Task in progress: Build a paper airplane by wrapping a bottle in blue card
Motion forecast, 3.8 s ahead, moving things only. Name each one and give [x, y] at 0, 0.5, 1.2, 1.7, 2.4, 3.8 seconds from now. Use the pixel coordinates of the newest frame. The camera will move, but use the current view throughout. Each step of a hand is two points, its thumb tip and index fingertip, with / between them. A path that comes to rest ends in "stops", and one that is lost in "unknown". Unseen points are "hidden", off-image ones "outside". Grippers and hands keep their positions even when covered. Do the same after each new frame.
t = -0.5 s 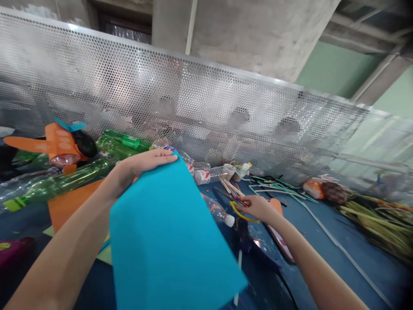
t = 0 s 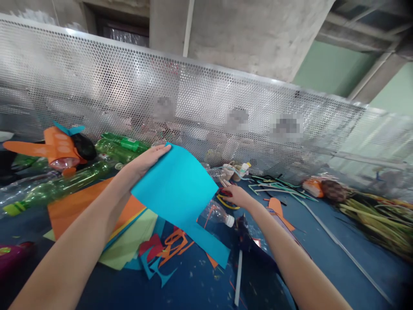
blue card sheet: [176, 187] [178, 202] [253, 179] [203, 208] [194, 216] [202, 198]
clear bottle with white cap: [215, 212] [215, 212] [204, 208] [202, 198] [201, 185] [204, 186]
left hand: [174, 147]/[175, 154] [196, 158]/[197, 168] [183, 205]/[194, 185] [180, 198]/[189, 190] unknown
right hand: [224, 198]/[221, 194] [216, 202]/[215, 173] [267, 168]/[288, 150] [216, 193]/[213, 181] [207, 206]/[208, 185] [214, 195]/[216, 180]

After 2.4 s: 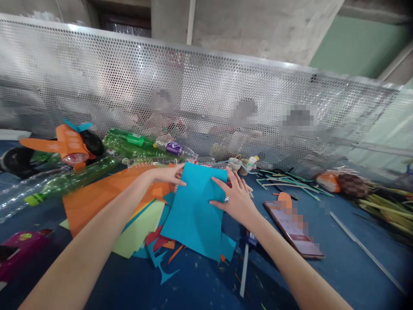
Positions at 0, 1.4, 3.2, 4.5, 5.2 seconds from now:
blue card sheet: [199, 209] [207, 191] [215, 181] [233, 174] [233, 173]
clear bottle with white cap: [205, 179] [208, 180] [213, 178] [232, 174] [233, 172]
right hand: [212, 200]/[213, 179] [219, 189]/[221, 174] [233, 175]/[227, 167] [242, 166]/[244, 170] [241, 167]/[246, 170]

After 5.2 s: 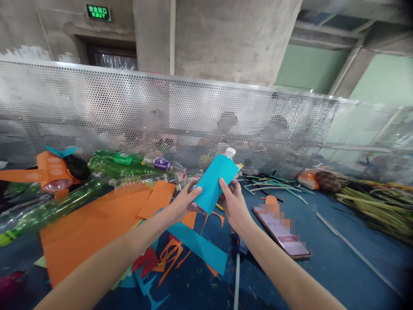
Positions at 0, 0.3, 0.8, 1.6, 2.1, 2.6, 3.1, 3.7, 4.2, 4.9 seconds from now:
blue card sheet: [215, 183] [211, 183] [205, 186] [196, 195] [201, 198] [203, 200] [202, 202] [206, 201] [206, 198] [215, 188]
clear bottle with white cap: [214, 183] [212, 179] [205, 181] [197, 192] [201, 194] [203, 196] [203, 199] [207, 196] [207, 194] [215, 187]
left hand: [203, 186]/[203, 181] [208, 204]/[203, 176] [210, 204]/[203, 180] [193, 200]/[205, 193] [196, 200]/[205, 193] [203, 206]/[209, 192] [206, 215]/[210, 195] [208, 223]/[212, 191] [215, 217]/[210, 182] [212, 217]/[201, 179]
right hand: [221, 178]/[227, 179] [213, 184]/[225, 178] [207, 189]/[207, 184] [209, 186]/[216, 180] [202, 192]/[203, 184] [202, 197]/[205, 183] [205, 191]/[204, 186] [208, 192]/[208, 184] [216, 183]/[209, 181] [222, 175]/[220, 178]

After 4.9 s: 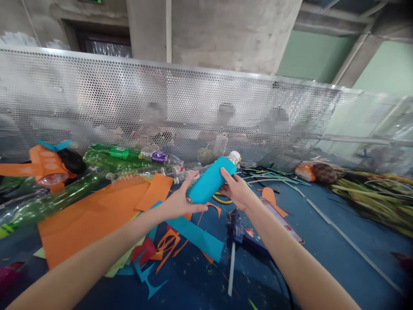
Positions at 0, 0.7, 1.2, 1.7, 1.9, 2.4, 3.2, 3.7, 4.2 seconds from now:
blue card sheet: [212, 180] [194, 189] [194, 196] [195, 203] [197, 204] [198, 202] [199, 201] [195, 206] [197, 206]
clear bottle with white cap: [212, 179] [195, 188] [195, 195] [195, 203] [197, 204] [198, 202] [199, 201] [195, 206] [197, 206]
dark blue glue gun: [244, 234] [244, 234] [241, 232] [245, 215] [218, 224] [197, 220] [199, 220] [220, 209] [233, 201]
left hand: [208, 208]/[198, 171] [184, 204]/[183, 184] unknown
right hand: [219, 168]/[218, 171] [213, 187]/[212, 190] [249, 242]/[243, 231] [243, 225]/[238, 232] [217, 232]/[219, 243] [199, 228]/[209, 250] [201, 226]/[210, 249] [218, 214]/[229, 235] [228, 205]/[238, 223]

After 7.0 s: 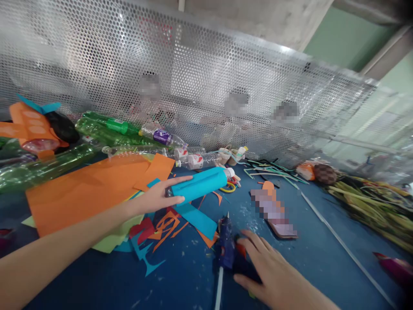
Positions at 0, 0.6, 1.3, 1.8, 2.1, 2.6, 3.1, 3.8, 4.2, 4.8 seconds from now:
blue card sheet: hidden [208, 202] [203, 196] [210, 184] [213, 188] [211, 185] [210, 187] [211, 193] [213, 193] [209, 193]
clear bottle with white cap: hidden [209, 201] [204, 195] [212, 181] [215, 185] [214, 184] [213, 185] [213, 190] [214, 190] [211, 190]
right hand: [241, 264]/[235, 240] [229, 218]/[219, 174] [224, 200]/[222, 168] [212, 187]/[209, 179] [215, 188]/[212, 182] [211, 192]/[211, 180] [210, 193]/[210, 178] [208, 195]/[209, 188] [206, 197]/[206, 189] [206, 200]/[203, 188]

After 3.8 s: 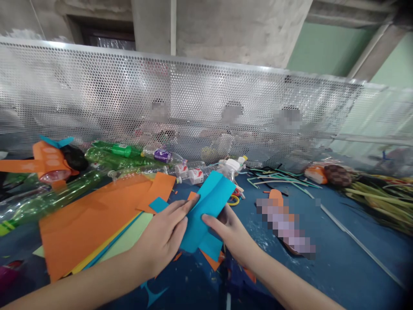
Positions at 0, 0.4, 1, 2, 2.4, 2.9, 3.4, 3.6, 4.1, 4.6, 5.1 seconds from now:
blue card sheet: [206, 209] [209, 209] [206, 210] [211, 200] [208, 200] [206, 205] stops
left hand: [187, 216]/[199, 195] [190, 233]/[199, 203] [199, 242]/[203, 209] [201, 236]/[196, 203] [192, 228]/[196, 220] [192, 235]/[196, 224] [193, 237]/[195, 234] [193, 237]/[191, 233] [194, 236]/[191, 209] [199, 240]/[191, 205] [199, 238]/[190, 204]
right hand: [203, 212]/[205, 204] [201, 214]/[203, 205] [200, 217]/[200, 205] [218, 190]/[210, 193] [223, 187]/[220, 187] [230, 180]/[217, 190] [208, 206]/[210, 195] [210, 202]/[209, 194] [216, 191]/[212, 189] [215, 199]/[215, 184] [235, 179]/[223, 175]

